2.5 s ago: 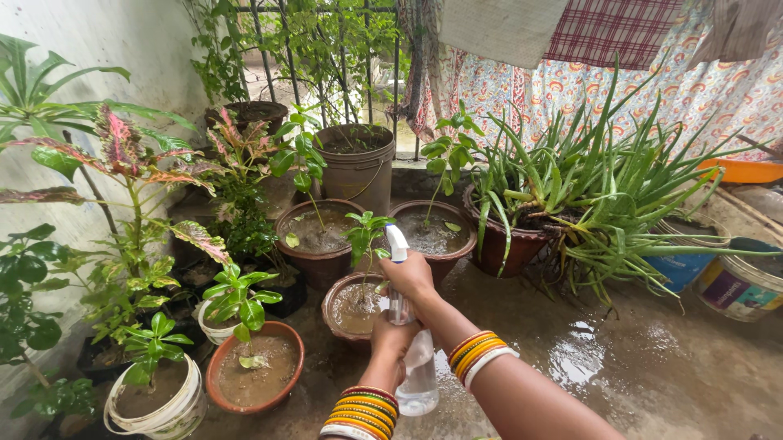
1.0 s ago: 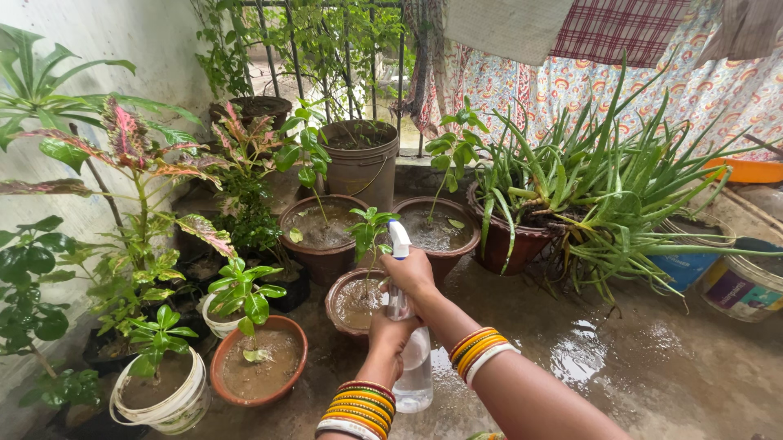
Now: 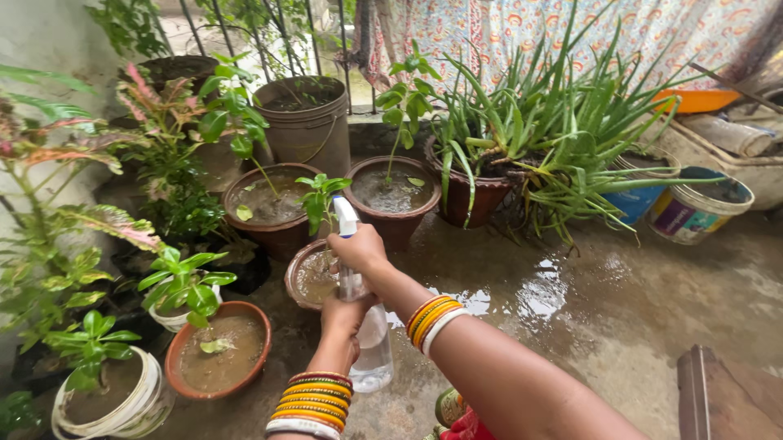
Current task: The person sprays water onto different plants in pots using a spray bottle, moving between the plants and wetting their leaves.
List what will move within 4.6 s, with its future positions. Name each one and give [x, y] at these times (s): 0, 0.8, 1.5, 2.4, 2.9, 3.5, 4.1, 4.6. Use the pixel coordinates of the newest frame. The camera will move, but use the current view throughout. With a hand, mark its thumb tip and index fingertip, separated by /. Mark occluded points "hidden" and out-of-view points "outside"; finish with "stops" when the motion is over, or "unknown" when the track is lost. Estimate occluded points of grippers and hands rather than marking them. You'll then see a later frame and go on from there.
clear spray bottle with white trigger head and blue nozzle: [358, 297] [362, 298] [361, 293] [364, 292] [363, 287] [320, 294] [292, 313] [277, 336]
left hand: [378, 296]/[368, 285] [382, 292]/[371, 287] [382, 292]/[365, 278] [385, 291]/[371, 278] [382, 286]/[365, 269] [347, 287]/[308, 284] [313, 305]/[292, 295] [232, 321]/[262, 292]
right hand: [330, 238]/[334, 239] [335, 237]/[338, 240] [333, 235]/[337, 238] [336, 233]/[340, 236] [325, 228]/[327, 232] [264, 231]/[276, 253] [214, 263]/[236, 281] [204, 290]/[230, 295]

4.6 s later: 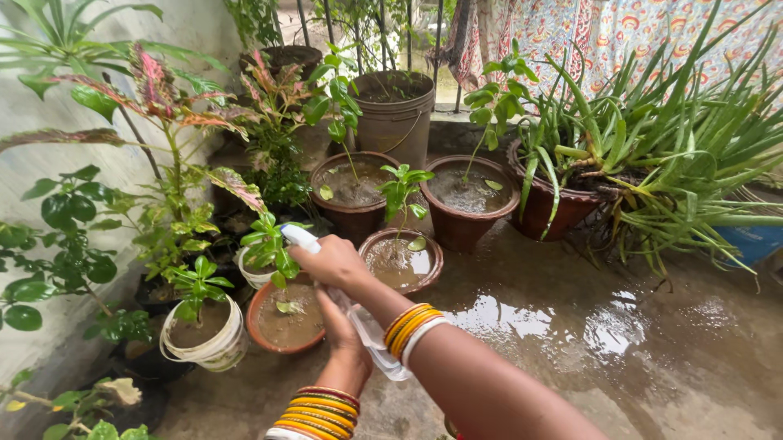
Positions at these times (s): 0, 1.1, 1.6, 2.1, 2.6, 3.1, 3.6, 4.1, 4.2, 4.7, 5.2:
clear spray bottle with white trigger head and blue nozzle: [349, 306] [356, 316] [360, 309] [368, 305] [365, 305] [361, 308] [348, 316] [354, 317] [354, 318] [351, 312] [351, 307]
left hand: [314, 283]/[341, 263] [308, 292]/[337, 279] [312, 274]/[335, 270] [311, 262]/[337, 258] [308, 262]/[336, 253] [300, 267]/[327, 255] [291, 271]/[321, 257] [295, 269]/[324, 256] [295, 269]/[326, 257] [292, 269]/[316, 260] [289, 269]/[316, 252]
right hand: [294, 251]/[312, 261] [298, 247]/[310, 269] [308, 237]/[318, 261] [308, 242]/[318, 254] [309, 241]/[320, 253] [300, 244]/[317, 263] [293, 251]/[312, 266] [301, 249]/[314, 267] [302, 250]/[312, 270] [301, 244]/[309, 270] [299, 243]/[309, 265]

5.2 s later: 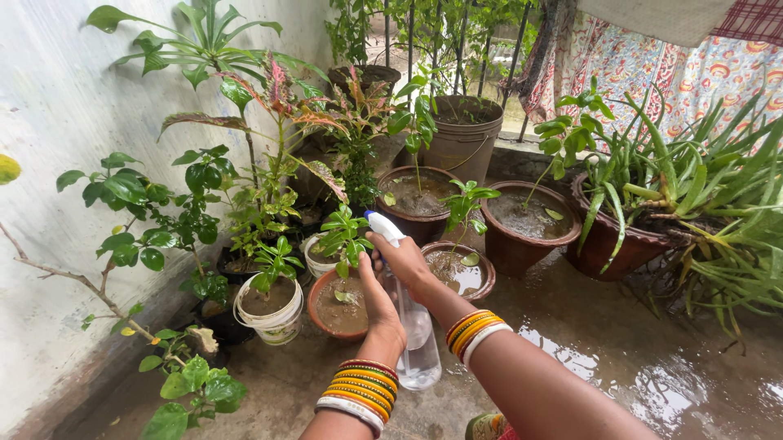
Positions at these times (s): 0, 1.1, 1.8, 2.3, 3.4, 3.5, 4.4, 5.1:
clear spray bottle with white trigger head and blue nozzle: [406, 302] [420, 322] [376, 311] [358, 323] [344, 295] [344, 295] [380, 300] [417, 310]
left hand: [359, 256]/[380, 247] [371, 268]/[394, 272] [326, 270]/[350, 269] [308, 276]/[329, 282] [290, 258]/[322, 248] [289, 261]/[323, 252] [327, 254]/[357, 250] [366, 258]/[394, 255]
right hand: [369, 235]/[374, 257] [375, 255]/[383, 267] [321, 259]/[330, 272] [307, 265]/[320, 280] [311, 236]/[317, 252] [311, 237]/[318, 256] [346, 236]/[351, 259] [378, 244]/[385, 265]

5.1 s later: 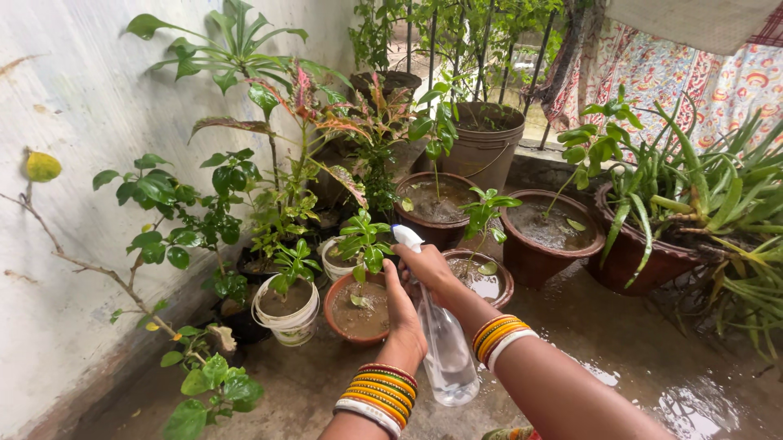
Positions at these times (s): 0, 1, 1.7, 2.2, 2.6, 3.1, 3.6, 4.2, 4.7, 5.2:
clear spray bottle with white trigger head and blue nozzle: [433, 317] [430, 317] [449, 324] [452, 319] [450, 306] [522, 295] [549, 292] [545, 300] [537, 292] [536, 297]
left hand: [383, 262]/[411, 259] [380, 262]/[406, 262] [406, 268]/[412, 278] [407, 266]/[420, 271] [408, 259]/[436, 260] [513, 284]/[499, 280] [546, 271]/[534, 270] [529, 263]/[540, 268] [543, 297]/[524, 281] [558, 312]/[540, 292]
right hand: [396, 248]/[402, 269] [392, 253]/[395, 271] [395, 263]/[404, 279] [400, 258]/[411, 277] [423, 235]/[428, 258] [514, 219]/[510, 238] [532, 220]/[529, 241] [531, 224]/[528, 245] [531, 221]/[526, 239] [521, 223]/[522, 241]

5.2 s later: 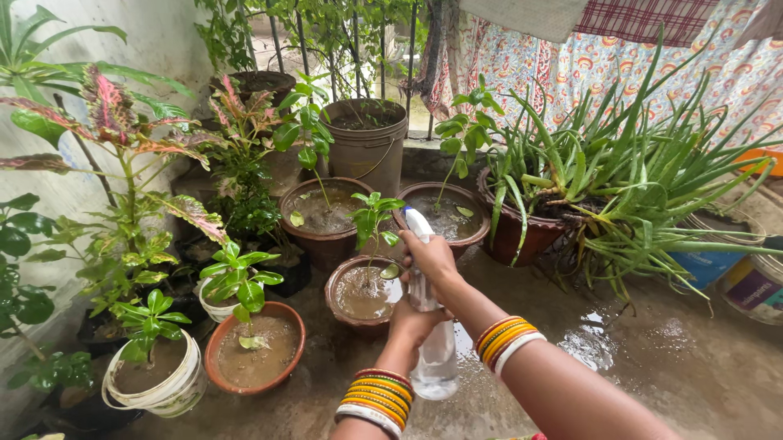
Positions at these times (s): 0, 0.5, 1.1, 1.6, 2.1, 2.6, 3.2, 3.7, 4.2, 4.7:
clear spray bottle with white trigger head and blue nozzle: [428, 306] [430, 316] [432, 305] [425, 299] [424, 306] [425, 309] [418, 302] [409, 296] [411, 293] [422, 298]
left hand: [450, 316]/[434, 298] [454, 316]/[442, 304] [453, 312]/[438, 294] [445, 305]/[431, 284] [445, 305]/[421, 285] [444, 304]/[429, 290] [436, 302]/[423, 290] [429, 299]/[416, 289] [431, 298]/[416, 278] [442, 301]/[428, 284]
right hand: [401, 232]/[406, 251] [400, 241]/[405, 257] [403, 240]/[406, 255] [410, 231]/[408, 245] [402, 236]/[405, 255] [399, 239]/[402, 254] [393, 235]/[396, 253] [386, 232]/[389, 248] [389, 230]/[395, 246] [404, 234]/[406, 253]

